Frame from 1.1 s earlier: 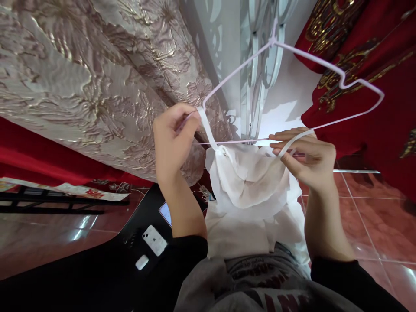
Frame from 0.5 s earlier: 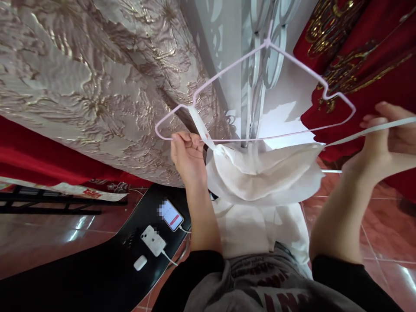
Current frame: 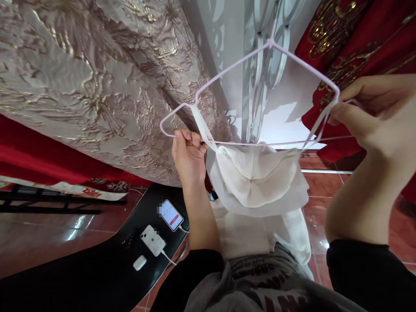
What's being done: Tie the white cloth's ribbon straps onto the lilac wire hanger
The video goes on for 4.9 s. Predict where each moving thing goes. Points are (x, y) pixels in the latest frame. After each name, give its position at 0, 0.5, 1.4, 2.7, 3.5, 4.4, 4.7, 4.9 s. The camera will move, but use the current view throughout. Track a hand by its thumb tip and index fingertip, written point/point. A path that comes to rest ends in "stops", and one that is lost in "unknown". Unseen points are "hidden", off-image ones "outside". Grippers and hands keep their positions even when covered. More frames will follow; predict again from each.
white cloth with ribbon straps: (255, 196) (254, 194) (244, 193) (253, 194) (246, 193) (244, 194) (247, 194) (259, 194)
left hand: (173, 123)/(187, 141) (198, 138)/(206, 140) (171, 147)/(179, 139) (208, 141)/(213, 150) (191, 115)/(194, 105) (180, 124)/(174, 123) (175, 132)/(186, 140) (172, 128)/(182, 138)
right hand: (333, 108)/(331, 117) (261, 141)/(255, 137) (256, 155)/(247, 145) (278, 134)/(275, 125) (263, 146)/(261, 129) (258, 148)/(256, 135) (302, 134)/(323, 115) (349, 113)/(360, 100)

